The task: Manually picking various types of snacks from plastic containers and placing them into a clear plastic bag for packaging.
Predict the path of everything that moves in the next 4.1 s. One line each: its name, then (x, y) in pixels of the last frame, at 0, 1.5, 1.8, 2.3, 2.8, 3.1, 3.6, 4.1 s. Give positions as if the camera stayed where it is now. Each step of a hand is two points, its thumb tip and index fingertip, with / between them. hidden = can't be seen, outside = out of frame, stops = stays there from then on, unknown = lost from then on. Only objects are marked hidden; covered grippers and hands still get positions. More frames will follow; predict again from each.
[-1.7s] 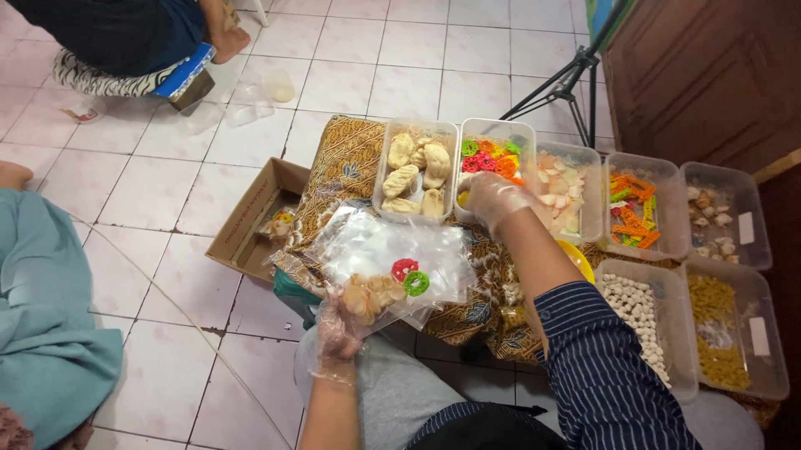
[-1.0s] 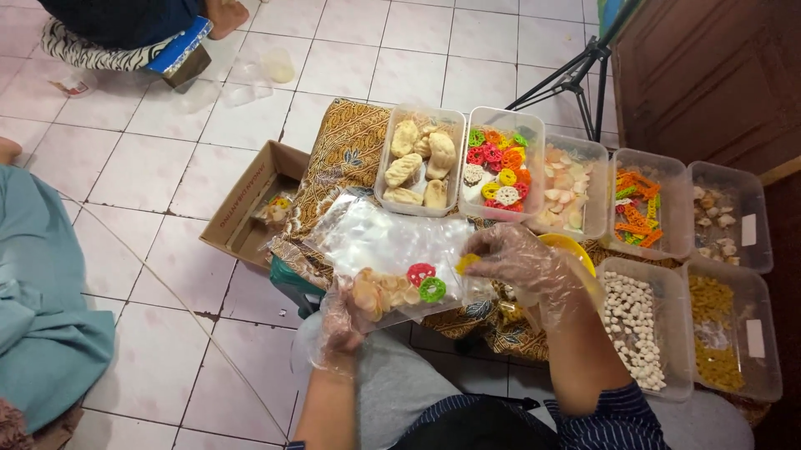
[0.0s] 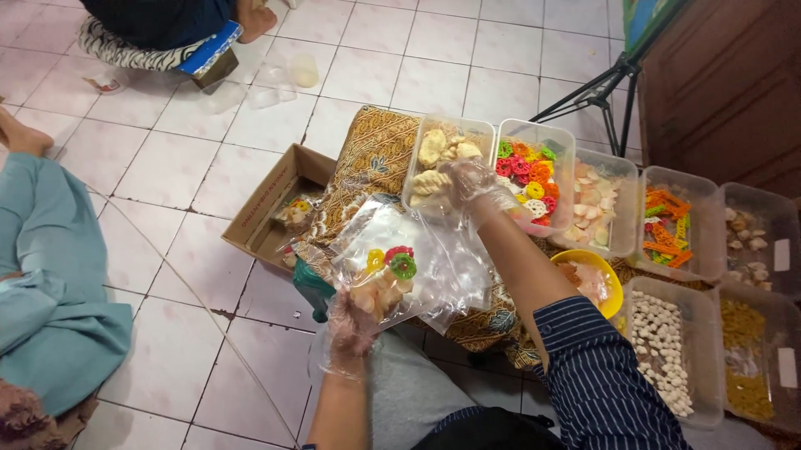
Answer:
clear plastic snack bag: (388, 278) (441, 301) (483, 314) (554, 324) (559, 329) (563, 340) (567, 323) (550, 314)
yellow wheel cracker: (374, 260) (416, 282) (455, 287) (525, 299) (531, 304) (537, 316) (536, 302) (520, 294)
ridged cream dumpling: (431, 183) (499, 197) stops
orange lattice stick cracker: hidden hidden hidden (690, 237) (668, 333) (656, 368) (575, 342) (558, 333)
left hand: (341, 283)/(369, 273) (378, 301)/(399, 288) (416, 302)/(425, 294) (487, 305)/(492, 309) (494, 310)/(509, 306) (501, 315)/(519, 310) (503, 305)/(519, 297) (483, 295)/(498, 290)
right hand: (420, 182)/(420, 173) (582, 225)/(589, 207) (662, 249)/(661, 230) (693, 251)/(686, 245) (685, 346)/(681, 336) (666, 375)/(668, 360) (735, 252)/(730, 231) (683, 261)/(670, 248)

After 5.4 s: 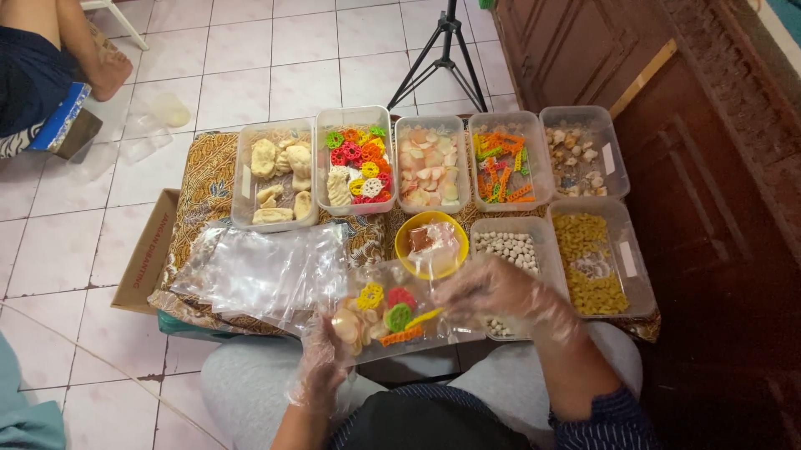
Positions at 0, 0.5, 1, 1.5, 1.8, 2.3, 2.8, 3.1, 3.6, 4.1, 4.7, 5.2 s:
clear plastic snack bag: (400, 310) (397, 285) (396, 287) (388, 293) (381, 285) (391, 291) (393, 279) (396, 293) (350, 317) (255, 302) (275, 299) (324, 321)
yellow wheel cracker: (370, 296) (363, 277) (358, 278) (352, 284) (345, 278) (357, 277) (357, 269) (361, 284) (322, 306) (230, 299) (242, 296) (285, 312)
ridged cream dumpling: (338, 186) (338, 186) (338, 186) (338, 186) (338, 186) (338, 186) (338, 186) (338, 186) (338, 186) (338, 186) (318, 196) (378, 301)
orange lattice stick cracker: (402, 335) (398, 311) (393, 311) (389, 318) (381, 309) (392, 312) (392, 303) (396, 320) (356, 341) (269, 317) (281, 316) (328, 336)
yellow lattice stick cracker: (424, 318) (414, 285) (409, 286) (405, 292) (398, 284) (407, 289) (408, 279) (414, 296) (366, 328) (270, 288) (287, 297) hidden
green lattice stick cracker: hidden hidden hidden hidden hidden hidden (485, 204) (439, 270) (357, 303) (249, 285) (264, 288) (312, 312)
left hand: (319, 306)/(360, 296) (325, 307)/(342, 288) (317, 301)/(328, 299) (311, 303)/(318, 309) (311, 318)/(315, 296) (315, 290)/(342, 280) (322, 301)/(326, 276) (318, 298)/(328, 300) (268, 312)/(296, 298) (209, 323)/(229, 317) (219, 322)/(249, 305) (260, 323)/(284, 314)
right hand: (449, 307)/(440, 302) (498, 196)/(509, 188) (502, 191)/(505, 187) (516, 190)/(522, 187) (495, 190)/(492, 175) (492, 175)/(484, 163) (503, 191)/(505, 183) (454, 265)/(454, 258) (399, 289)/(385, 290) (316, 203)/(312, 181) (297, 191)/(310, 175) (366, 299)/(371, 277)

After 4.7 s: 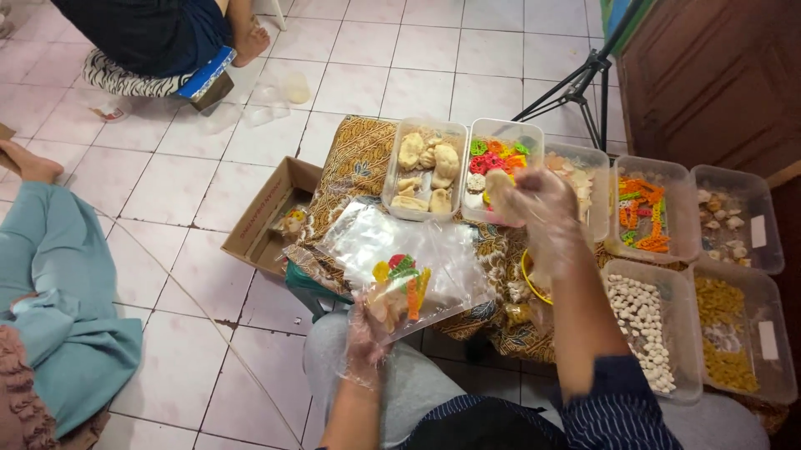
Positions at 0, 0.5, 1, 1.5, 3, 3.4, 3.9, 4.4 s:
clear plastic snack bag: (411, 283) (464, 317) (531, 384) (532, 408) (506, 368) (513, 392) (444, 361) (458, 356)
yellow wheel cracker: (382, 271) (429, 297) (500, 351) (503, 372) (479, 348) (484, 361) (406, 340) (419, 332)
ridged cream dumpling: (503, 198) (535, 312) (539, 388) (527, 412) (509, 372) (499, 385) (425, 365) (440, 362)
orange lattice stick cracker: (413, 300) (465, 331) (505, 409) (499, 428) (487, 398) (486, 418) (419, 395) (430, 388)
green lattice stick cracker: (403, 269) (454, 304) hidden hidden hidden hidden hidden hidden
small packet of white balls: (567, 341) (567, 341) (567, 341) (567, 341) (577, 386) (526, 410) (466, 363) (482, 357)
left hand: (358, 289)/(386, 281) (405, 301)/(428, 298) (472, 351)/(496, 353) (479, 367)/(480, 378) (453, 348)/(468, 353) (462, 355)/(475, 365) (388, 346)/(405, 341) (392, 341)/(414, 336)
right hand: (495, 188)/(509, 177) (535, 307)/(541, 287) (562, 390)/(532, 359) (564, 442)/(534, 415) (580, 393)/(593, 375) (544, 422)/(540, 417) (540, 327)/(533, 304) (531, 326)/(525, 305)

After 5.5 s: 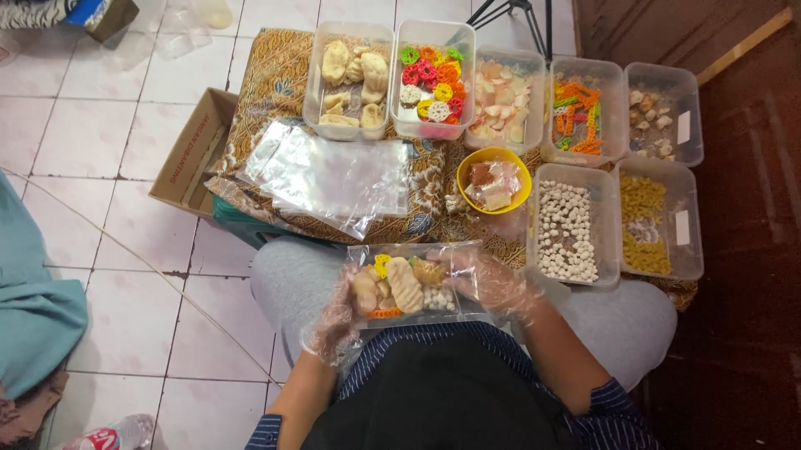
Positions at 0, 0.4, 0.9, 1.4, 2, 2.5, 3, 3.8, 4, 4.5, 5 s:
ridged cream dumpling: (403, 285) (397, 277) (393, 285) (390, 282) (387, 279) (389, 275) (398, 286) (387, 274) (387, 274) (398, 274) (414, 288)
orange lattice stick cracker: (384, 312) (379, 304) (368, 312) (367, 309) (364, 306) (367, 304) (377, 314) (368, 305) (368, 305) (380, 305) (385, 321)
small packet of white balls: (437, 299) (430, 285) (420, 306) (421, 303) (418, 298) (420, 293) (427, 308) (422, 294) (421, 294) (434, 293) (451, 315)
small packet of yellow-brown snacks: (429, 271) (417, 259) (418, 277) (416, 270) (413, 268) (416, 264) hidden hidden hidden hidden hidden
red-brown seasoning sachet: hidden hidden hidden (481, 173) (485, 172) (478, 261) (422, 275) (419, 260) (419, 261) (431, 263) hidden
pale seasoning sachet: hidden hidden hidden hidden hidden hidden hidden (482, 186) (483, 186) (466, 277) (443, 283)
left hand: (340, 273)/(377, 281) (343, 264)/(376, 276) (342, 275)/(354, 257) (344, 266)/(354, 252) (341, 265)/(349, 250) (343, 267)/(350, 251) (351, 271)/(364, 256) (341, 266)/(351, 248) (344, 265)/(353, 248) (346, 270)/(363, 251) (361, 296)/(363, 269)
right hand: (441, 277)/(432, 260) (449, 289)/(441, 268) (432, 294)/(433, 292) (504, 194)/(513, 162) (494, 176)/(498, 163) (485, 269)/(494, 261) (429, 306)/(404, 281) (486, 191)/(484, 181) (490, 192)/(492, 188) (457, 279)/(459, 271) (446, 295)/(447, 280)

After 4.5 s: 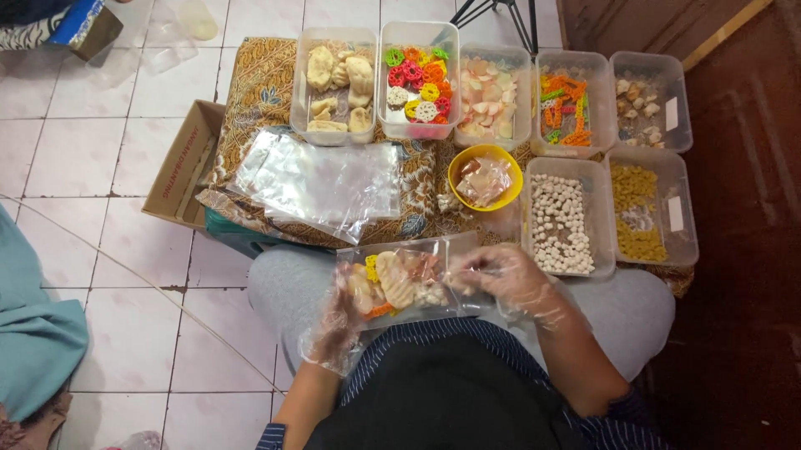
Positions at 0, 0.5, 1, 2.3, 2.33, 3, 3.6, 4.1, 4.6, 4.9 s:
clear plastic snack bag: (407, 279) (420, 298) (435, 311) (432, 274) (434, 276) (392, 330) (334, 285) (332, 306) (365, 306) (372, 307)
yellow wheel cracker: (372, 267) (385, 272) (404, 292) (383, 268) (385, 268) hidden hidden hidden hidden hidden
ridged cream dumpling: (394, 279) (412, 291) (432, 306) (410, 277) (413, 277) hidden hidden hidden hidden hidden
orange lattice stick cracker: (378, 310) (384, 326) (398, 341) (393, 318) (397, 318) hidden hidden hidden hidden hidden
small packet of white balls: (431, 295) (449, 316) (462, 329) (457, 291) (460, 291) (408, 333) (356, 282) (353, 300) (370, 309) (374, 309)
pale seasoning sachet: (461, 279) (439, 286) (459, 302) (434, 262) (438, 263) hidden hidden hidden hidden hidden
left hand: (342, 278)/(358, 257) (359, 302)/(360, 275) (377, 304)/(384, 290) (372, 290)/(376, 266) (374, 290)/(381, 265) (396, 336)/(421, 308) (325, 251)/(351, 253) (354, 289)/(353, 272) (368, 293)/(367, 276) (374, 276)/(370, 271)
right hand: (451, 281)/(454, 273) (442, 298)/(442, 282) (467, 334)/(468, 308) (524, 330)/(507, 284) (503, 333)/(496, 294) (452, 321)/(423, 315) (383, 258)/(372, 209) (379, 281)/(373, 274) (398, 283)/(384, 281) (397, 290)/(386, 283)

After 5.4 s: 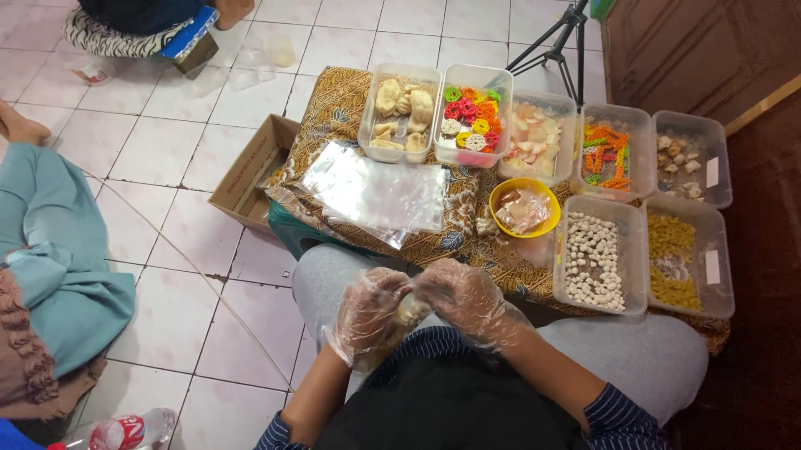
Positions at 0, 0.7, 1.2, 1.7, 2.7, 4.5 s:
clear plastic snack bag: (400, 319) (399, 320) (386, 306) (431, 256) (463, 265) (262, 166)
left hand: (414, 280)/(411, 280) (418, 279)/(415, 283) (389, 254)/(383, 253) (409, 248)/(408, 230) (456, 262)/(446, 242) (144, 158)/(158, 153)
right hand: (421, 289)/(413, 285) (413, 283)/(414, 283) (430, 275)/(430, 276) (427, 290)/(436, 262) (455, 281)/(468, 253) (529, 257)/(519, 241)

